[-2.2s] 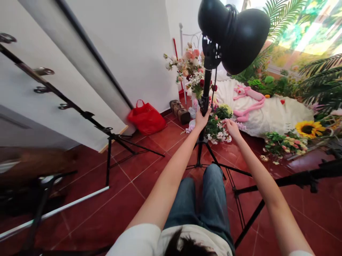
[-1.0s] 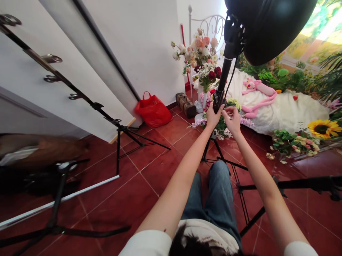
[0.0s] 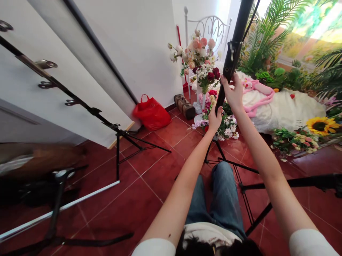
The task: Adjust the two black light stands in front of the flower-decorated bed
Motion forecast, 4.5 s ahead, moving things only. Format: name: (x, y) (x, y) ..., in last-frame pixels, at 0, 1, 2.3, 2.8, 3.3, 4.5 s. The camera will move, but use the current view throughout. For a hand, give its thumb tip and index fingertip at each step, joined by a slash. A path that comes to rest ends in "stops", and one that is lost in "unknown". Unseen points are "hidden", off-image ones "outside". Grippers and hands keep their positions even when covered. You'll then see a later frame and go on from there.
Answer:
black light stand with dome reflector lamp: (222, 92) (226, 91) (225, 92) (225, 94) (229, 93) (281, 118)
black light stand with boxy LED light: (315, 181) (315, 181) (315, 181) (315, 181) (315, 181) outside
left hand: (221, 106)/(222, 109) (222, 105)/(222, 108) (222, 106)/(222, 108) (221, 106)/(221, 109) (222, 106)/(221, 110) outside/(337, 168)

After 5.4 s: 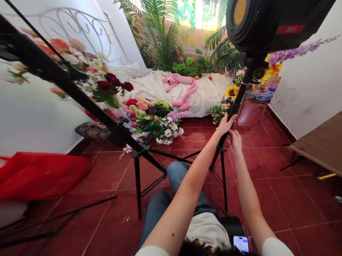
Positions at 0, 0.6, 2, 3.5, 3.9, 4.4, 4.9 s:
black light stand with boxy LED light: (234, 110) (233, 111) (229, 102) (237, 105) stops
right hand: (229, 129)/(234, 136) (230, 122)/(240, 115) (236, 89)/(248, 88) (236, 125)/(232, 137) (231, 130)/(242, 134) (231, 130)/(231, 132) (223, 128)/(231, 137)

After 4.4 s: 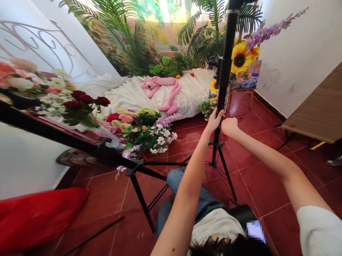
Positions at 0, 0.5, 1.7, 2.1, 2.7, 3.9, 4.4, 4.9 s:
black light stand with dome reflector lamp: (75, 142) (75, 142) (10, 138) outside (6, 131) (18, 134) (20, 131) (22, 132)
black light stand with boxy LED light: (221, 100) (222, 100) (195, 105) (147, 156) stops
left hand: (225, 109)/(223, 115) (224, 111)/(223, 114) (84, 127)/(87, 137) (82, 130)/(89, 136) (84, 131)/(90, 135) stops
right hand: (223, 124)/(223, 126) (215, 124)/(224, 131) (215, 117)/(223, 123) (186, 132)/(193, 137) (112, 140)/(102, 138) (112, 140)/(108, 138) (112, 138)/(109, 138) (103, 139)/(99, 136)

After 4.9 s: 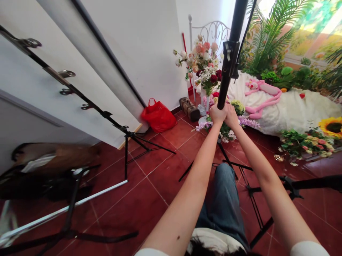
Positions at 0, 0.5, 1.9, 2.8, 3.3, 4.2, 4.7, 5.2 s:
black light stand with dome reflector lamp: (223, 91) (223, 91) (222, 100) (222, 102) (222, 103) stops
left hand: (226, 103)/(225, 107) (226, 103)/(225, 107) (225, 120)/(221, 115) (225, 119)/(219, 118) (225, 119)/(219, 117) (225, 119)/(219, 117) (226, 119)/(219, 117) (223, 126)/(217, 121)
right hand: (222, 112)/(222, 108) (224, 117)/(223, 112) (216, 108)/(218, 92) (227, 127)/(229, 116) (226, 114)/(225, 111) unknown

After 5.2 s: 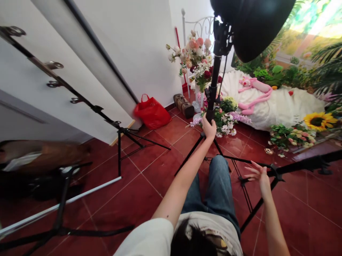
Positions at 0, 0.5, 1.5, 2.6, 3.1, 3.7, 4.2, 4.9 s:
black light stand with boxy LED light: (310, 163) (310, 163) outside outside outside outside outside outside
left hand: (215, 119)/(209, 114) (289, 145)/(287, 141) outside outside outside/(336, 161) (337, 160)/(333, 156) outside/(341, 152) outside/(338, 157)
right hand: (264, 166)/(251, 162) (297, 204)/(274, 193) (329, 165)/(322, 178) outside outside outside outside (317, 166)/(325, 183)

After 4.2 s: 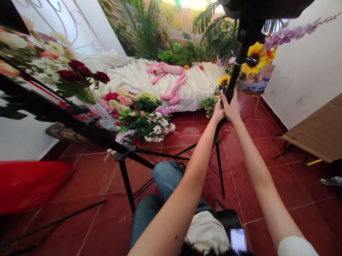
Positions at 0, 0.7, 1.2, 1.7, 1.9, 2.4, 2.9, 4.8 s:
black light stand with dome reflector lamp: (72, 122) (72, 122) (72, 122) (72, 122) (72, 122) (72, 122) (72, 122) (28, 99)
black light stand with boxy LED light: (229, 94) (228, 96) (227, 97) (227, 98) (226, 97) (226, 98) (227, 98) (215, 121)
left hand: (235, 104)/(230, 100) (235, 106)/(229, 105) (233, 105)/(229, 105) (234, 106)/(230, 105) (234, 106)/(230, 105) (235, 106)/(230, 106) (235, 105)/(229, 105) (75, 108)/(72, 116)
right hand: (222, 94)/(225, 92) (222, 120)/(231, 128) (229, 112)/(228, 126) (239, 120)/(240, 132) (232, 122)/(239, 126) (221, 119)/(229, 120) (219, 118)/(231, 121) (135, 120)/(146, 126)

